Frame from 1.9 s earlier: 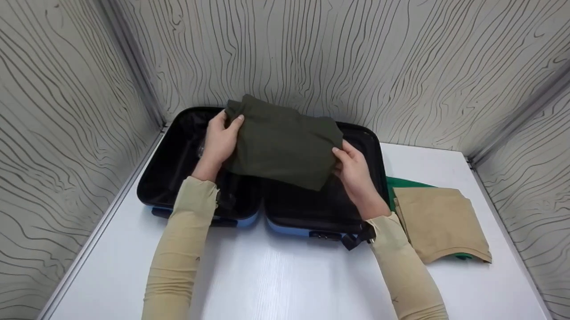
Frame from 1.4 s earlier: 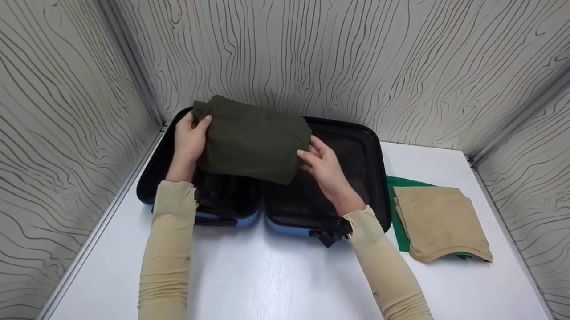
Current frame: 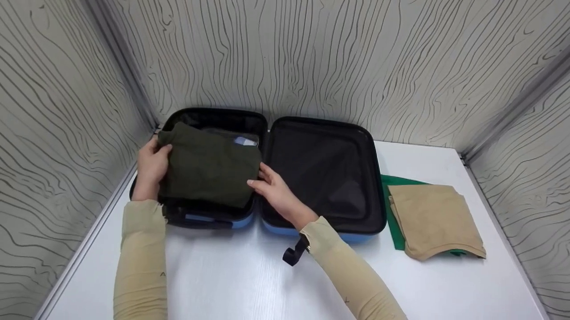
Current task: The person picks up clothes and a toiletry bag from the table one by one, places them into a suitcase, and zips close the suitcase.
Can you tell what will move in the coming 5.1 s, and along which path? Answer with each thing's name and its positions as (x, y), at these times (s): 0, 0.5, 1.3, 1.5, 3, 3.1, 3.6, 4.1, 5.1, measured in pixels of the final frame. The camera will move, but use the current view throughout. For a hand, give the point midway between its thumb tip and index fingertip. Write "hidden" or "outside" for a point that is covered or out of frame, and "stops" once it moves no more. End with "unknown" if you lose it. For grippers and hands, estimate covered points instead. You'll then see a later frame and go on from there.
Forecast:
dark olive folded garment: (210, 166) (206, 173) (205, 181) (206, 181) (201, 181) stops
left hand: (176, 147) (174, 158) (168, 174) (172, 172) (221, 140) (225, 139) (248, 141) (276, 150) (338, 181)
right hand: (262, 179) (255, 186) (250, 189) (251, 187) (309, 151) (314, 150) (337, 154) (365, 158) (412, 175)

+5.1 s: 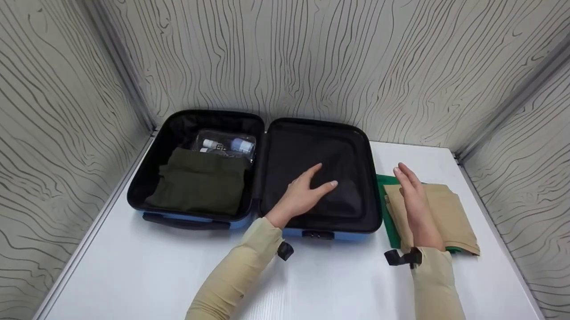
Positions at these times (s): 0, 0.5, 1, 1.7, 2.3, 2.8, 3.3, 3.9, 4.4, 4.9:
left hand: (334, 180) (358, 193) (378, 191) (391, 178) (416, 198) (423, 221) (409, 239) (406, 243) (413, 249) (407, 249)
right hand: (407, 174) (422, 182) (436, 186) (454, 188) (467, 202) (475, 213) unknown

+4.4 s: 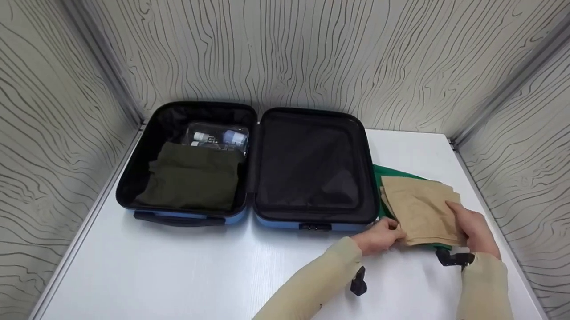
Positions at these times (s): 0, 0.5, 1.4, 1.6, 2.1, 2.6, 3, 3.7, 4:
tan folded garment: (422, 211) (422, 211) (424, 210) (426, 210) (438, 195) (436, 185) (423, 177) (387, 163) (376, 156)
left hand: (410, 237) (405, 237) (408, 231) (408, 232) (419, 220) (407, 191) (393, 177) (360, 157) (350, 153)
right hand: (458, 216) (460, 218) (459, 208) (455, 206) (472, 180) (479, 170) (463, 171) (429, 157) (421, 149)

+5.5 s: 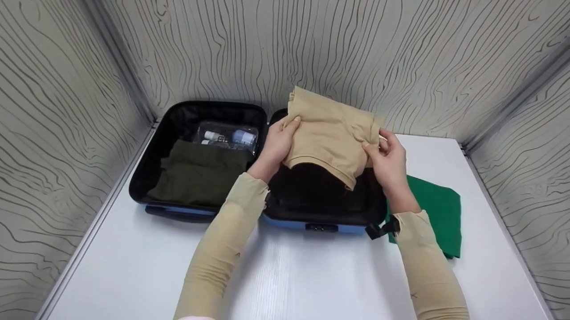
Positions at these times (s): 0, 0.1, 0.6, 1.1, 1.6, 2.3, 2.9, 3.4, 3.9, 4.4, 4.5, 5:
tan folded garment: (330, 135) (328, 134) (305, 133) (273, 133) (246, 135) (223, 148) (211, 165) (209, 172) stops
left hand: (308, 124) (304, 122) (280, 122) (250, 122) (224, 122) (199, 134) (189, 155) (177, 173) (177, 177) (177, 174) (177, 170) (192, 150)
right hand: (377, 142) (373, 143) (353, 143) (321, 149) (294, 157) (269, 167) (249, 183) (249, 193) (248, 202) (248, 194) (251, 188) unknown

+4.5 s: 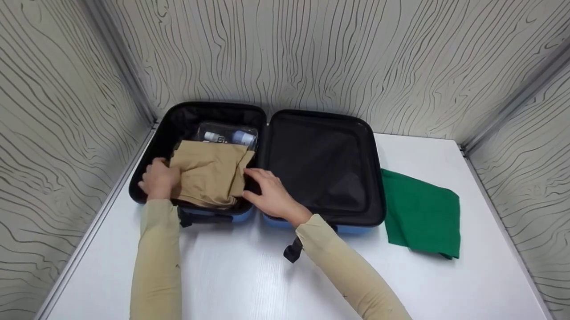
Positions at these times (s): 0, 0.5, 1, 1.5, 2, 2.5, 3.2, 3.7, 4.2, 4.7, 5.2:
left hand: (177, 171) (192, 151) (216, 143) (247, 142) (266, 148) (286, 157) (319, 166) (343, 173) (356, 172) (366, 170) (384, 173)

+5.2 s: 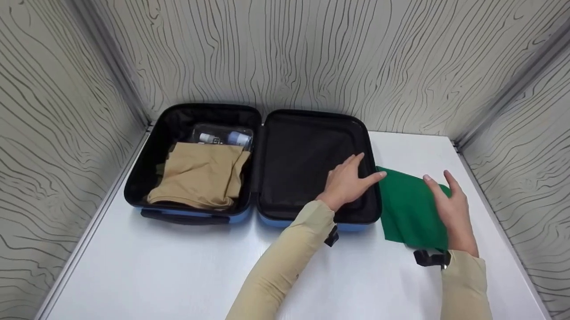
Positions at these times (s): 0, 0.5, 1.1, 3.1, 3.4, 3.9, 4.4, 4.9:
bright green folded garment: (416, 209) (416, 209) (416, 209) (421, 222) (424, 221) (433, 210) (440, 200) (425, 193)
left hand: (379, 170) (395, 172) (425, 193) (398, 231) (399, 226) (406, 212) (421, 193) (401, 177)
right hand: (445, 181) (453, 185) (461, 195) unknown

